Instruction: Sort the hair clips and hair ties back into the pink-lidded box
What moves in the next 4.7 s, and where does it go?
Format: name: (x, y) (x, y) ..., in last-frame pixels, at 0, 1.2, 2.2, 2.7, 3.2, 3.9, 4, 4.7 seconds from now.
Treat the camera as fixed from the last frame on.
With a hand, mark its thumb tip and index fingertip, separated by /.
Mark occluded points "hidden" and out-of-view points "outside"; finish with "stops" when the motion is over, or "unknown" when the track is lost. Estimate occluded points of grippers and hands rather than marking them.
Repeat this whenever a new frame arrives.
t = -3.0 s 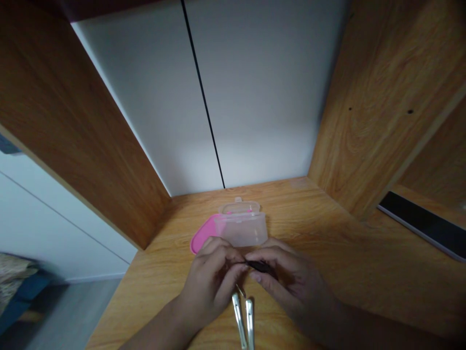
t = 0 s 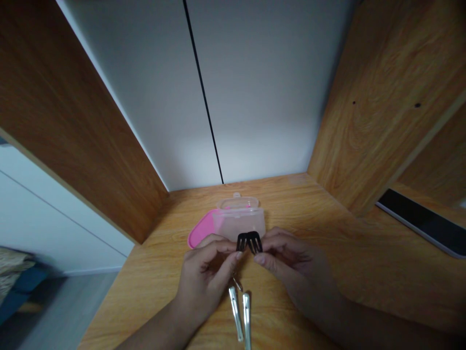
black snap hair clip: (242, 242) (261, 228) (240, 239) stops
black snap hair clip: (255, 242) (267, 227) (245, 239) stops
long metal alligator clip: (236, 313) (236, 313) (236, 313) (249, 313) (255, 321) (245, 289) (237, 279) (232, 247)
long metal alligator clip: (247, 319) (247, 319) (247, 319) (260, 322) (265, 328) (254, 289) (261, 275) (264, 244)
left hand: (238, 254)/(242, 255) (238, 252)/(235, 250) (212, 245)/(213, 230) (224, 299)/(221, 311) (233, 317)/(226, 326) (249, 294)/(243, 308) (234, 275)/(239, 287) (242, 257)/(247, 261)
right hand: (254, 255)/(259, 260) (261, 234)/(262, 235) outside/(226, 327) (246, 320)/(250, 309) (265, 328)/(265, 318) (244, 304)/(264, 312) (247, 285)/(265, 294) (257, 260)/(274, 244)

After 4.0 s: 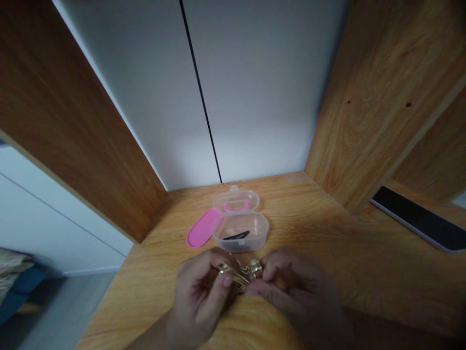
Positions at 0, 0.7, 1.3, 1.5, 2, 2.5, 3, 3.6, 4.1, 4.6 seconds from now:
long metal alligator clip: (232, 273) (228, 243) (247, 251) (241, 256) (254, 261) (238, 254) (235, 243) (231, 238) stops
long metal alligator clip: (254, 268) (259, 240) (266, 238) (269, 236) (280, 242) (279, 242) (262, 237) (259, 232) (245, 239) (245, 239)
gold bow-shaped hair clip: (242, 267) (242, 267) (242, 267) (242, 267) (242, 267) (242, 267) (242, 267) (242, 267) (237, 269) (242, 297)
left hand: (230, 270)/(235, 282) (239, 254)/(243, 257) (245, 267)/(251, 260) (243, 262)/(248, 261) (250, 269)/(241, 284) (243, 260)/(243, 266) (241, 260)/(243, 279) (230, 240)/(231, 260) (201, 266)/(222, 275) (224, 272)/(215, 287)
right hand: (243, 280)/(260, 288) (252, 256)/(269, 240) (254, 252)/(262, 267) (257, 248)/(259, 269) (269, 249)/(269, 276) (268, 247)/(255, 278) (265, 245)/(265, 284) (260, 233)/(263, 259) (244, 286)/(245, 284) (243, 306)/(242, 306)

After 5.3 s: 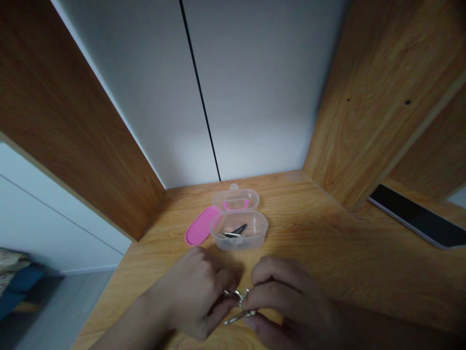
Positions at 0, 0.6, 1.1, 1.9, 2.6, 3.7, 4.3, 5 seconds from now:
gold bow-shaped hair clip: (240, 315) (294, 251) (257, 260) (258, 243) (257, 244) (259, 247) (255, 249) (232, 224)
gold bow-shaped hair clip: (236, 295) (246, 263) (247, 258) (236, 244) (232, 260) (241, 243) (248, 262) (226, 222)
left hand: (233, 304)/(227, 301) (243, 264)/(247, 277) (266, 285)/(265, 278) (240, 253)/(243, 255) (247, 261)/(234, 274) (246, 259)/(239, 251) (260, 276)/(255, 255) (221, 232)/(223, 218)
right hand: (248, 314)/(245, 313) (287, 255)/(282, 258) (260, 268)/(262, 275) (249, 249)/(260, 253) (248, 258)/(247, 241) (255, 249)/(256, 250) (253, 250)/(257, 237) (265, 244)/(258, 238)

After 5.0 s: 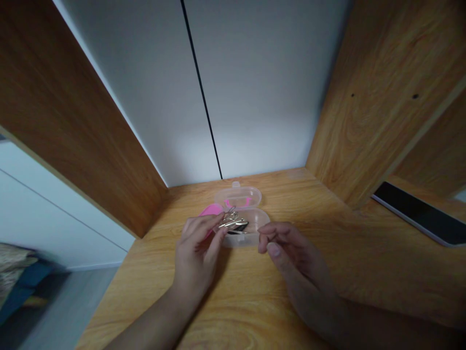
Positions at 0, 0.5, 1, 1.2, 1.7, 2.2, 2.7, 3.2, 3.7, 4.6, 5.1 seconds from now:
pink oval tray lid: (209, 212) (209, 212) (203, 219) (193, 210) (233, 216) (238, 223) stops
gold bow-shaped hair clip: (229, 220) (231, 230) (231, 230) (231, 230) hidden hidden hidden hidden hidden hidden hidden
small pink hair ties: (206, 255) (206, 255) (206, 255) (206, 255) hidden hidden hidden hidden hidden (205, 259) (233, 278)
left hand: (224, 229)/(226, 216) (206, 260)/(207, 262) (205, 229)/(193, 212) (190, 216)/(178, 208) (217, 234)/(213, 215) (221, 240)/(230, 222) (219, 233)/(224, 232) (222, 236)/(226, 232) (222, 244)/(228, 235) (205, 270)/(207, 261) (231, 275)/(240, 280)
right hand: (268, 241)/(260, 235) (251, 262)/(250, 280) (252, 272)/(250, 289) (265, 252)/(257, 250) (256, 234)/(262, 206) (255, 233)/(247, 213) (253, 233)/(257, 205) (254, 233)/(253, 207) (254, 234)/(246, 211) (267, 247)/(251, 233) (255, 280)/(241, 282)

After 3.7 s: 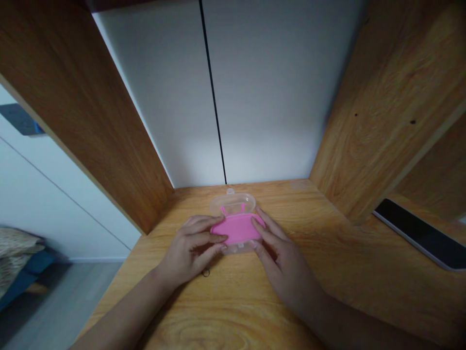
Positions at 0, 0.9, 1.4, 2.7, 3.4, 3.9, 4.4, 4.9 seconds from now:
small pink hair ties: hidden (203, 260) (228, 279) (234, 282) (235, 284) (225, 284) (227, 279) (231, 273)
left hand: (222, 246)/(229, 239) (205, 270)/(207, 262) (229, 277)/(238, 282) (224, 285)/(229, 290) (225, 283)/(217, 286) (228, 287)/(222, 292) (229, 283)/(231, 283) (230, 280)/(233, 277)
right hand: (254, 240)/(248, 217) (266, 253)/(251, 238) (252, 284)/(239, 284) (243, 284)/(241, 291) (240, 280)/(238, 289) (232, 283)/(227, 289) (234, 284)/(223, 280) (239, 276)/(229, 277)

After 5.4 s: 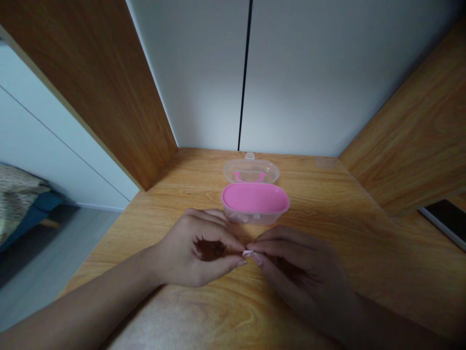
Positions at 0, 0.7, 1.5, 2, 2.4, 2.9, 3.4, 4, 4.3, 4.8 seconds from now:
small pink hair ties: (248, 254) (258, 249) (273, 203) stops
small black hair ties: hidden hidden (220, 250) (223, 250) (230, 258) (238, 263) (246, 259) (251, 252) (252, 254) (243, 245)
left hand: (246, 261)/(251, 261) (241, 253)/(247, 256) (219, 230)/(226, 232) (215, 256)/(221, 253) (218, 259)/(222, 263) (232, 267)/(232, 285) (247, 261)/(237, 261) (242, 256)/(255, 251) (243, 258)/(255, 254) (238, 247)/(245, 251)
right hand: (259, 254)/(243, 254) (263, 252)/(257, 249) (292, 208)/(282, 198) (249, 272)/(239, 261) (249, 268)/(242, 271) (247, 266)/(242, 272) (250, 267)/(245, 262) (254, 260)/(254, 253) (253, 262)/(252, 254) (264, 242)/(268, 225)

